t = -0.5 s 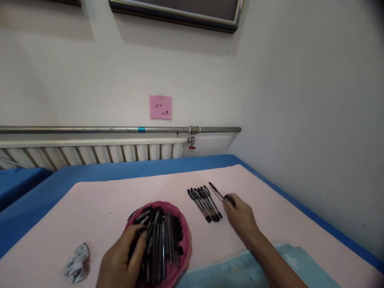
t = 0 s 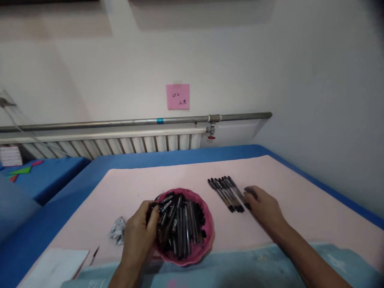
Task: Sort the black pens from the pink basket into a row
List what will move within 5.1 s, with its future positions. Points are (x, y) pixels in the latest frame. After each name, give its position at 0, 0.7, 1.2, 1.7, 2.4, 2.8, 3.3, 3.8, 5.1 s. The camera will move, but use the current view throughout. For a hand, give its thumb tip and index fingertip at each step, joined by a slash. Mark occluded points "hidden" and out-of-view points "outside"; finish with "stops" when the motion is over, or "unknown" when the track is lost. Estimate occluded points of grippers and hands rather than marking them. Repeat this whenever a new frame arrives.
clear-barreled black pen: (169, 194) (166, 210) (166, 206) (160, 207) (171, 207) (170, 207) (184, 210) (184, 211) (172, 207)
left hand: (158, 207)/(160, 208) (179, 230)/(177, 229) (168, 216)/(169, 219) (163, 209)/(163, 212) (173, 215)/(174, 215) (171, 214)/(173, 213) (177, 224)/(182, 221) (178, 225)/(184, 221) (174, 216)/(175, 210)
right hand: (246, 192)/(242, 192) (216, 210)/(210, 208) (211, 213)/(205, 212) (199, 218)/(196, 217) (196, 218)/(187, 210) (194, 211)/(186, 200) (205, 185)/(208, 183) (203, 187)/(206, 186) (206, 226)/(205, 234)

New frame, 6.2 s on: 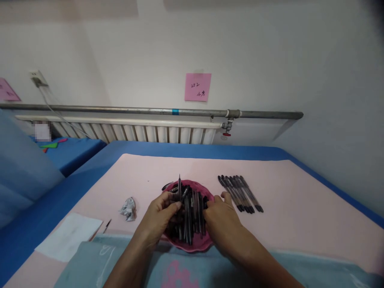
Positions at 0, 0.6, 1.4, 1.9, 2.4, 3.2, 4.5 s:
clear-barreled black pen: (180, 193) (171, 193) (176, 196) (179, 197) stops
left hand: (182, 202)/(183, 199) (176, 195)/(172, 190) (182, 197)/(178, 191) (184, 197)/(180, 192) stops
right hand: (209, 216)/(208, 224) (194, 208)/(192, 212) (201, 212)/(196, 213) (203, 213)/(197, 213) (201, 214)/(198, 216) (197, 216)/(197, 223) (197, 221)/(195, 220)

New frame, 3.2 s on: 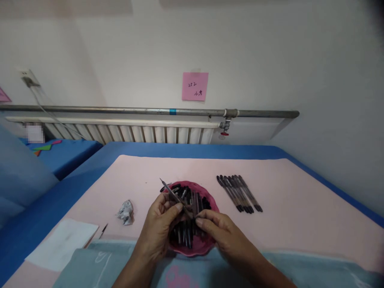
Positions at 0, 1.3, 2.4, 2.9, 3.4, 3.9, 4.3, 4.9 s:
clear-barreled black pen: (178, 200) (177, 201) (178, 201) (192, 211) (208, 199) stops
left hand: (183, 202)/(180, 197) (183, 200)/(178, 197) (184, 203)/(180, 200) (194, 216)/(194, 210) (164, 206)/(167, 207) (170, 225)/(175, 225) (155, 202)/(161, 201) (162, 197)/(165, 194)
right hand: (196, 219)/(196, 226) (196, 224)/(194, 223) (195, 226)/(193, 228) (199, 225)/(193, 212) (206, 209)/(210, 210) stops

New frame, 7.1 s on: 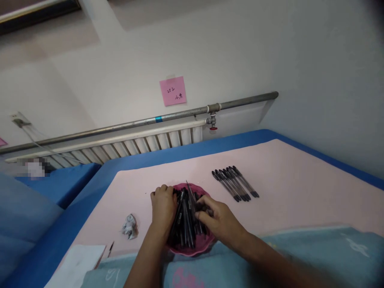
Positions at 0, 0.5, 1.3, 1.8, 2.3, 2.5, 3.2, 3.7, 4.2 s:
clear-barreled black pen: (193, 202) (193, 205) (184, 208) (188, 207) (188, 210) (188, 210) (189, 210) (187, 212) (184, 215)
left hand: (173, 192)/(174, 192) (172, 188)/(172, 186) (173, 194)/(171, 192) (183, 200)/(182, 196) (179, 209)/(181, 208) (170, 227)/(177, 228) (175, 230)/(180, 229) (168, 209)/(166, 209) (166, 195)/(164, 194)
right hand: (199, 212)/(196, 211) (198, 214)/(195, 213) (196, 220)/(192, 221) (196, 218)/(191, 218) (194, 214)/(190, 215) (194, 214)/(190, 214) (194, 216)/(190, 216) (195, 219)/(190, 217) (194, 225)/(189, 225)

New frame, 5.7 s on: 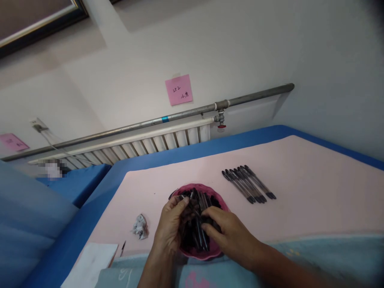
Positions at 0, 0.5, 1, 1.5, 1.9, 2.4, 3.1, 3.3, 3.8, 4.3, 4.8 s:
clear-barreled black pen: (196, 214) (195, 213) (196, 213) (196, 212) (196, 212) (197, 212) (203, 204) (202, 204) (200, 205) (196, 213) (196, 214)
left hand: (189, 197)/(187, 198) (186, 194)/(189, 195) (189, 197)/(187, 198) (188, 196)/(189, 195) (189, 197)/(188, 196) (186, 198)/(187, 195) (168, 210)/(172, 209) (171, 208)/(173, 207) (184, 208)/(183, 205) (176, 195)/(173, 191) (175, 193)/(172, 190)
right hand: (205, 223)/(203, 223) (206, 223)/(203, 223) (206, 223)/(203, 224) (206, 222)/(202, 224) (206, 222)/(202, 225) (206, 222)/(202, 223) (209, 211)/(204, 210) (208, 211)/(204, 211) (209, 212)/(203, 211) (207, 224)/(201, 223) (208, 225)/(202, 224)

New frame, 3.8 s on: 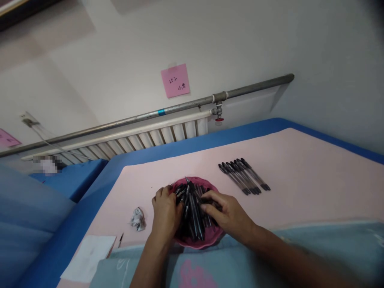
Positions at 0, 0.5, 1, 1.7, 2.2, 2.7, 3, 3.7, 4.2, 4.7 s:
clear-barreled black pen: (196, 197) (192, 205) (192, 205) (194, 201) (240, 164) (240, 173) (248, 176) (248, 176) (248, 176) hidden
black pen cap: hidden (171, 187) (171, 188) (184, 191) (232, 155) (236, 165) stops
left hand: (180, 201)/(179, 198) (171, 187)/(168, 184) (170, 186)/(168, 183) (185, 190)/(184, 187) (179, 190)/(180, 186) (180, 195)/(182, 193) (195, 202)/(198, 196) (183, 200)/(186, 196) (189, 199)/(191, 189) (193, 205)/(195, 196)
right hand: (204, 203)/(199, 202) (202, 215)/(197, 214) (203, 216)/(198, 215) (203, 214)/(199, 214) (243, 173)/(241, 176) (238, 175)/(238, 180) (221, 188)/(218, 191) (205, 205)/(207, 203) (207, 198)/(205, 203) (220, 178)/(219, 182)

